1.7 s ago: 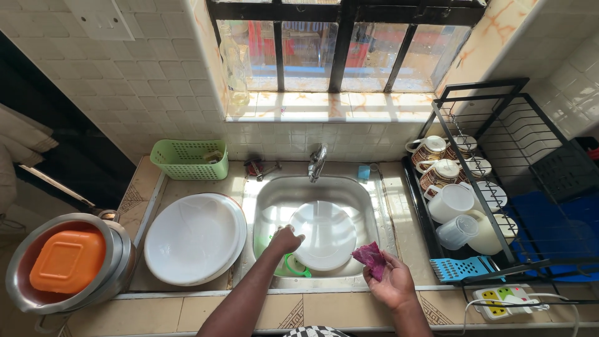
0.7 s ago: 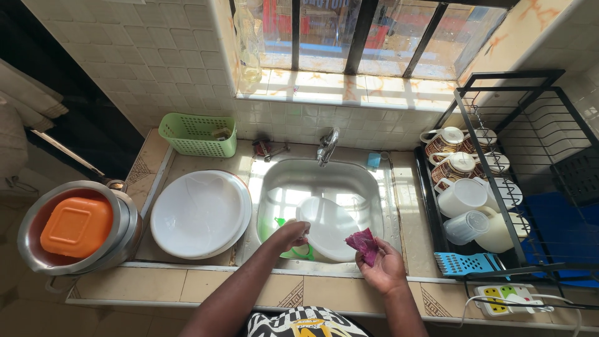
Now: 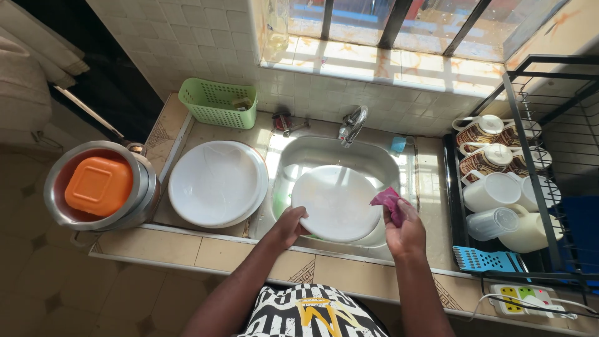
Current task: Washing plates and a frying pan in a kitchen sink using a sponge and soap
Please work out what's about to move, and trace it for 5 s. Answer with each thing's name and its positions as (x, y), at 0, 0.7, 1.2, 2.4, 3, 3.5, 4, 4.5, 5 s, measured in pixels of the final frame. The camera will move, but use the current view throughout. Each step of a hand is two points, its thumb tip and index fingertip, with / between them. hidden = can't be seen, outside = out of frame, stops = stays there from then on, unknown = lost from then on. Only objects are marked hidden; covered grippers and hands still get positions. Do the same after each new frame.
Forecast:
white plate: (337, 203) (328, 195) (335, 195) (326, 195) (330, 196) (336, 201) (339, 206) stops
purple scouring sponge: (389, 203) (322, 195) (325, 190) (337, 207) (317, 210) (306, 196) (350, 175) (325, 169) (301, 196)
left hand: (308, 214)/(308, 208) (305, 215)/(306, 201) (312, 220)/(313, 190) (301, 211)/(301, 191) (305, 215)/(304, 198) (309, 216)/(310, 198) (308, 218)/(310, 202) stops
right hand: (400, 202)/(401, 202) (328, 227)/(324, 215) (320, 205)/(325, 191) (335, 216)/(340, 211) (319, 220)/(319, 212) (303, 211)/(306, 204) (355, 187)/(352, 179) (329, 179)/(328, 175) (310, 204)/(308, 202)

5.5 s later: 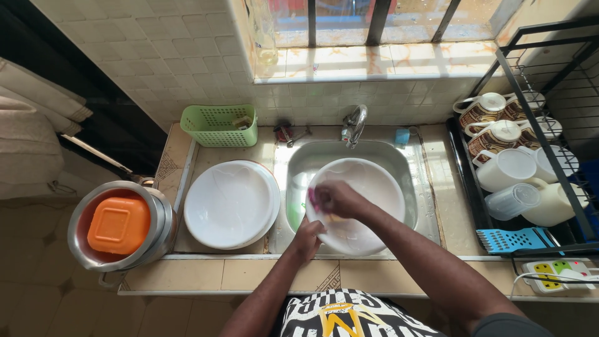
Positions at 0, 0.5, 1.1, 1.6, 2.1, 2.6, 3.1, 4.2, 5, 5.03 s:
white plate: (356, 206) (355, 205) (355, 204) (340, 196) (341, 199) (353, 211) (353, 212) (351, 205) stops
purple scouring sponge: (314, 197) (318, 179) (311, 197) (313, 218) (353, 209) (325, 181) (316, 212) (323, 205) (348, 235) (353, 233)
left hand: (321, 234)/(322, 214) (322, 231)/(325, 211) (323, 231)/(325, 211) (309, 205)/(313, 197) (320, 215)/(312, 200) (325, 231)/(325, 209) (326, 232)/(327, 212) (319, 206)/(321, 199) (320, 210)/(318, 202) (321, 211)/(318, 201)
right hand: (323, 205)/(318, 200) (323, 188)/(320, 187) (321, 206)/(318, 202) (320, 224)/(317, 220) (359, 222)/(362, 215) (329, 194)/(323, 199) (319, 213)/(319, 214) (319, 209)/(321, 205) (346, 238)/(347, 238) (350, 233)/(351, 233)

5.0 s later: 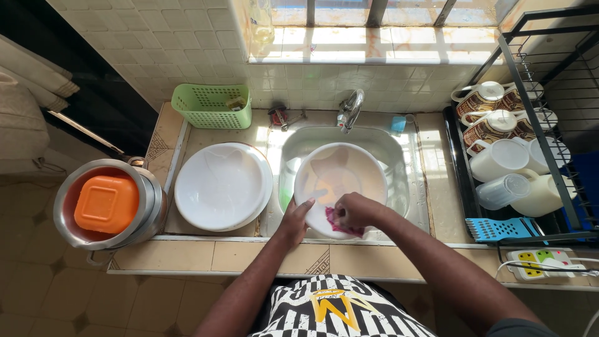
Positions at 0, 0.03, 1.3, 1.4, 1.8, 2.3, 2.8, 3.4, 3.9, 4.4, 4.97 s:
white plate: (341, 190) (341, 190) (345, 194) (341, 194) (338, 192) (339, 195) (334, 189) (340, 195) (347, 202) (322, 188) (342, 201)
purple scouring sponge: (341, 221) (346, 219) (298, 183) (297, 192) (344, 209) (302, 203) (357, 188) (388, 170) hidden hidden hidden
left hand: (313, 195)/(311, 187) (314, 196)/(312, 187) (311, 214)/(313, 194) (307, 212)/(309, 194) (310, 212)/(310, 191) (307, 215)/(309, 198) (310, 212)/(308, 194) (307, 201)/(308, 197) (319, 202)/(319, 196) (303, 186)/(300, 188) (318, 191)/(316, 195)
right hand: (338, 224)/(339, 223) (343, 219)/(344, 219) (306, 193)/(305, 190) (307, 204)/(305, 198) (349, 216)/(350, 213) (315, 213)/(309, 210) (364, 193)/(362, 192) (391, 177)/(384, 164) (385, 188)/(360, 174) (366, 199)/(352, 156) (389, 164)/(353, 150)

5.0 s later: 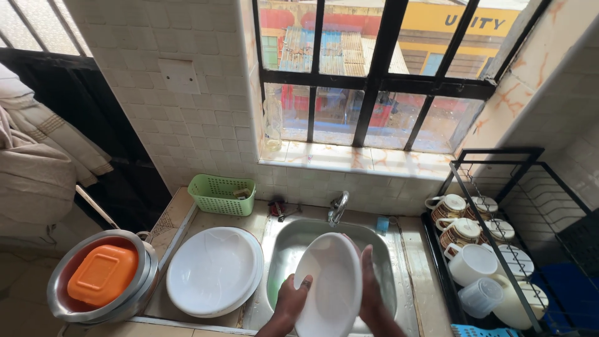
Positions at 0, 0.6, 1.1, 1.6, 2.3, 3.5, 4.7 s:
white plate: (328, 286) (326, 286) (316, 275) (304, 265) (310, 270) (303, 268) (323, 270)
purple scouring sponge: hidden hidden hidden hidden (326, 262) (320, 279) hidden
left hand: (307, 276)/(306, 281) (320, 284)/(319, 290) (317, 273)/(318, 283) (299, 271)/(301, 280) (308, 270)/(310, 279) (299, 269)/(304, 281) (315, 269)/(318, 280)
right hand: (368, 249)/(339, 235) (356, 239)/(328, 236) (335, 264)/(297, 292) (332, 277)/(310, 270) (319, 269)/(317, 249) (321, 279)/(309, 284) (334, 283)/(320, 291)

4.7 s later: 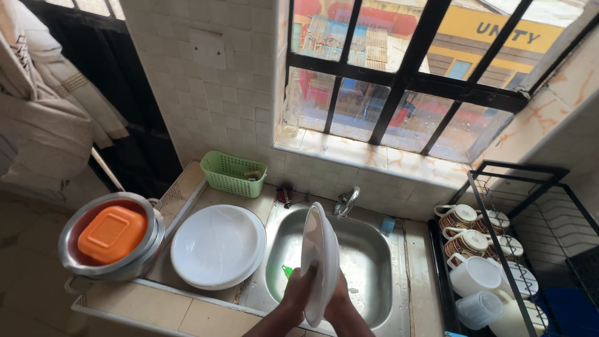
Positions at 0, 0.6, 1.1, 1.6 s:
white plate: (320, 263) (288, 246) (206, 241) (197, 241)
purple scouring sponge: hidden (305, 298) (286, 293) (272, 293)
left hand: (313, 261)/(314, 273) (250, 266)/(249, 265) (204, 276)/(196, 270) (164, 306)/(169, 304)
right hand: (330, 278)/(315, 283) (322, 272)/(293, 275) (292, 276)/(286, 277) (273, 278)/(269, 276)

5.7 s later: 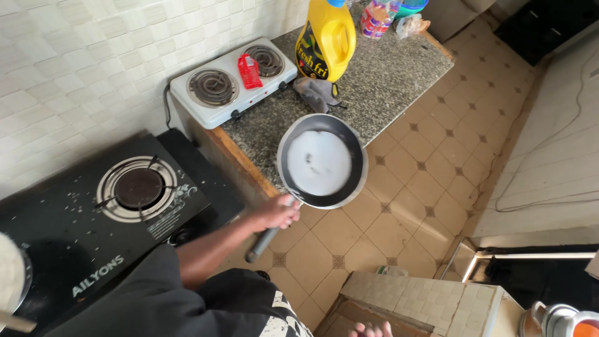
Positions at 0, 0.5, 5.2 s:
purple scouring sponge: hidden (361, 333) (373, 329)
black frying pan: (322, 161) (391, 229) (386, 231)
left hand: (298, 213)/(296, 213) (371, 317)/(368, 310) outside
right hand: (387, 325)/outside (335, 331)/(337, 322) (347, 325)/(352, 330)

